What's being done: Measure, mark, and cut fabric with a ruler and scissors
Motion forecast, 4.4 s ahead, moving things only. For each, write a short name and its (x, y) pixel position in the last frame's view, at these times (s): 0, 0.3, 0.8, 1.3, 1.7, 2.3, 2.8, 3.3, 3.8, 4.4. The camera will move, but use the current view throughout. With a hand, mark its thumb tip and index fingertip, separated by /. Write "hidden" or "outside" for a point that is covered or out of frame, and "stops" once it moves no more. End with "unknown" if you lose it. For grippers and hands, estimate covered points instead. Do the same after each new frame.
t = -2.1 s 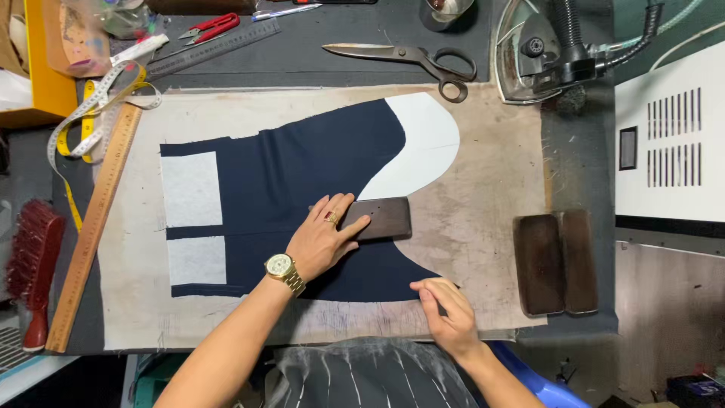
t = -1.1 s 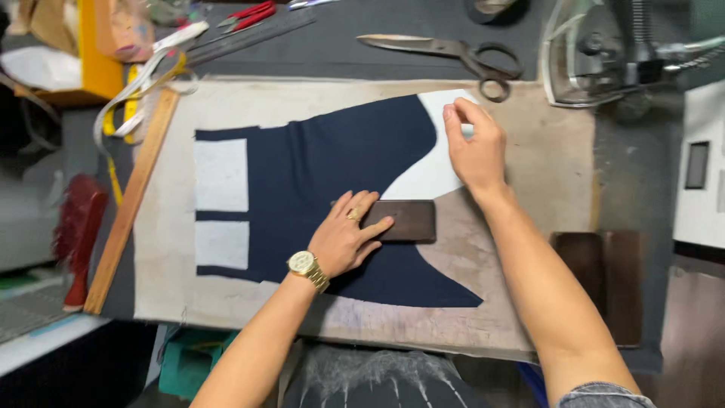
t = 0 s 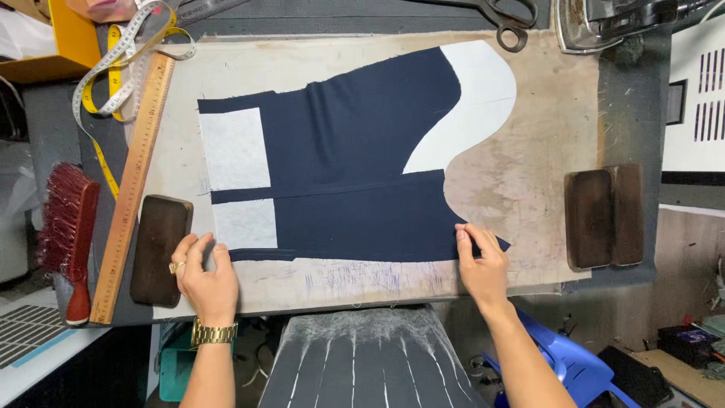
navy fabric sleeve piece with white interfacing: (351, 164) (351, 164) (351, 164) (355, 167) (354, 167) (349, 168) (398, 132) (435, 200) (365, 172) (374, 209)
left hand: (219, 247)/(211, 235) (217, 249)/(209, 236) (228, 246)/(202, 219) (238, 240)/(212, 223) (230, 235)/(225, 235) (227, 219)/(227, 205) (330, 237)/(332, 235) (24, 151)/(14, 147) (282, 89)/(281, 85) (246, 226)/(230, 204)
right hand: (461, 231)/(458, 225) (409, 207)/(411, 197) (373, 261)/(379, 244) (368, 263)/(374, 248) (358, 266)/(365, 250) (335, 250)/(337, 236) (234, 242)/(226, 228) outside (498, 118)/(497, 118) (482, 208)/(494, 186)

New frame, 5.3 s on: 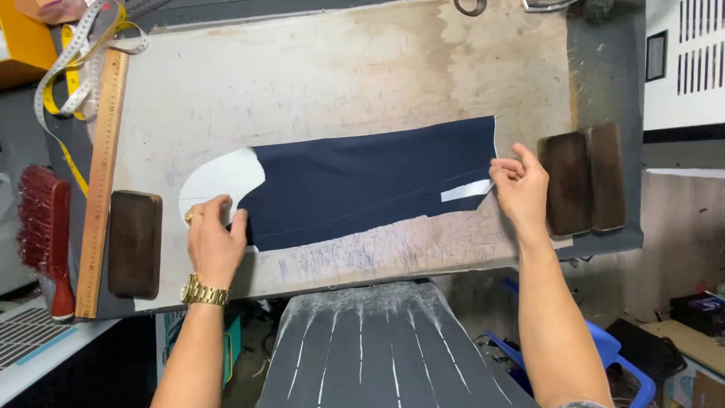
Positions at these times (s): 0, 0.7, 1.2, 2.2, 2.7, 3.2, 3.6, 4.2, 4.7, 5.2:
left hand: (240, 213)/(226, 198) (243, 220)/(238, 219) (242, 225)/(236, 225) (242, 230)/(236, 232) (246, 232)/(239, 234) (244, 235)/(234, 237) (242, 243)/(236, 245) (237, 244)/(232, 244) (227, 241)/(206, 234) (305, 222)/(298, 204)
right hand: (491, 171)/(515, 147) (490, 169)/(513, 156) (493, 143)/(513, 122) (487, 172)/(513, 155) (483, 182)/(500, 161) (484, 184)/(503, 143) (483, 190)/(498, 156) (482, 192)/(506, 155) (479, 192)/(499, 158) (477, 192)/(500, 158)

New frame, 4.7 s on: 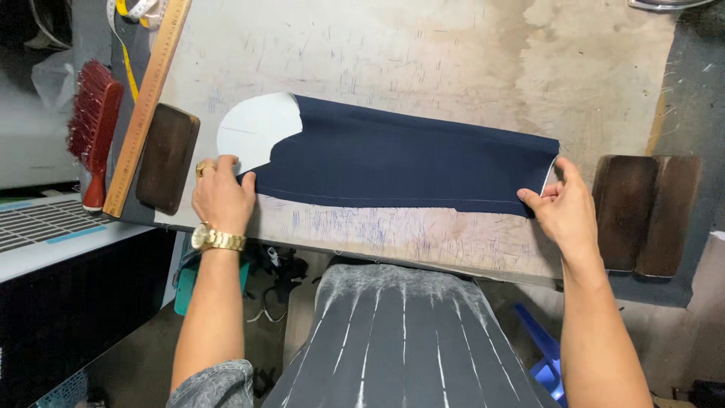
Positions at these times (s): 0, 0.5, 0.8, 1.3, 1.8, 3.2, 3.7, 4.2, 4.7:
left hand: (253, 175)/(235, 162) (331, 175)/(328, 155) (324, 179)/(320, 159) (298, 185)/(285, 168) (376, 192)/(384, 175) (426, 183)/(444, 175) (390, 174)/(395, 160) (291, 180)/(292, 169) (287, 186)/(287, 171)
right hand: (521, 193)/(555, 161) (519, 193)/(555, 163) (518, 194)/(555, 162) (517, 192)/(553, 162) (527, 187)/(563, 160) (546, 195)/(552, 175) (459, 197)/(457, 179) (453, 200)/(455, 179) (467, 172)/(468, 160)

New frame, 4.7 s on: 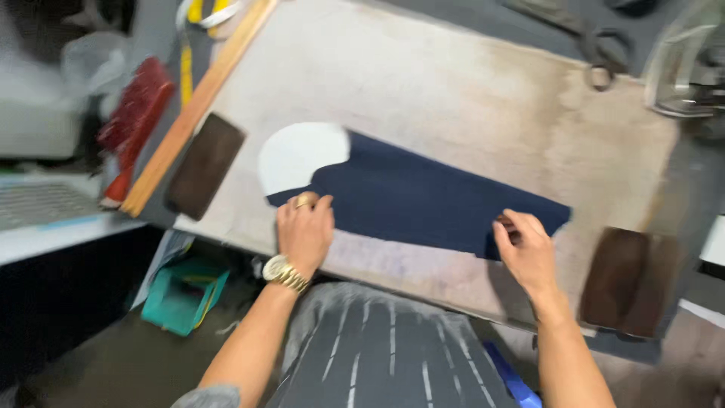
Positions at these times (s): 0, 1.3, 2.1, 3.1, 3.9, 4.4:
large metal tailor's scissors: (572, 25) (530, 358) (527, 349) (551, 348) (497, 87) (499, 87)
yellow and white measuring tape: (198, 20) hidden hidden hidden outside outside
left hand: (328, 213)/(330, 199) (520, 247)/(528, 251) (520, 243)/(533, 246) (518, 259)/(521, 253) (163, 28)/(172, 33) outside
right hand: (499, 226)/(500, 214) (498, 389)/(489, 387) (504, 381)/(486, 377) (499, 379)/(507, 365) (511, 141)/(517, 117) outside

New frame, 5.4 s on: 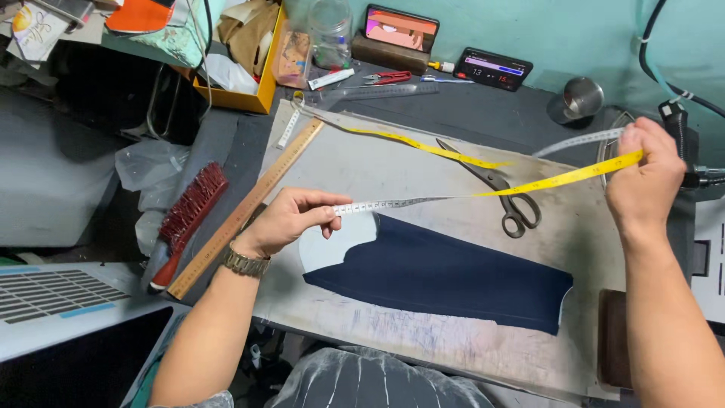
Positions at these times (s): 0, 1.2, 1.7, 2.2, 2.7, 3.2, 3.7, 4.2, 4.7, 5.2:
yellow and white measuring tape: (555, 179) (463, 160) (459, 160) (528, 242) (587, 268) (573, 265) (569, 263) (587, 268) (576, 269) (576, 278)
left hand: (335, 212)/(352, 205) (304, 261)/(303, 246) (305, 263)/(305, 240) (304, 260)/(309, 237) (293, 260)/(300, 242) (283, 260)/(292, 241) (283, 262)/(293, 242) (303, 258)/(309, 244) (301, 129)/(301, 137) (295, 68)/(287, 62)
right hand: (630, 133)/(621, 131) (339, 250)/(351, 268) (335, 249)/(348, 266) (462, 275)/(467, 290) (578, 306)/(603, 327) (577, 311)/(596, 325) (572, 311)/(587, 324) (572, 314)/(579, 325) (563, 314)/(574, 331) (564, 320)/(580, 337)

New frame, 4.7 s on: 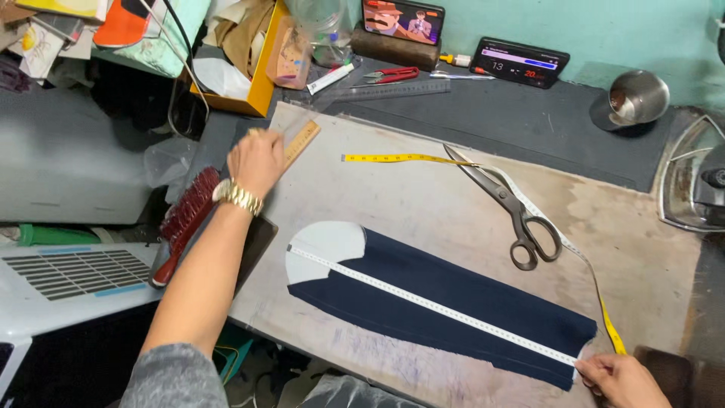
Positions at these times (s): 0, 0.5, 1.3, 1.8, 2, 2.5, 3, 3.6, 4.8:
yellow and white measuring tape: (603, 312) (605, 321) (606, 306) (602, 302) (601, 302) (604, 304) (606, 305) (606, 303) (623, 318)
pink tailor's chalk: hidden hidden (415, 221) (586, 364) (590, 366) (588, 364) (587, 363) (583, 360) (366, 220)
left hand: (277, 138)/(279, 145) (286, 69)/(280, 62) (418, 229)/(411, 216) (589, 372)/(592, 349) (592, 372)/(596, 351) (585, 368)/(593, 351) (583, 368)/(594, 351) (581, 367)/(589, 347) (360, 226)/(361, 215)
right hand: (577, 363)/(589, 386) (579, 370)/(596, 394) (585, 362)/(598, 380) (591, 365)/(587, 374) (592, 366)/(584, 372) (598, 365)/(591, 374) (600, 364)/(593, 375) (600, 362)/(595, 373) (648, 331)/(649, 324)

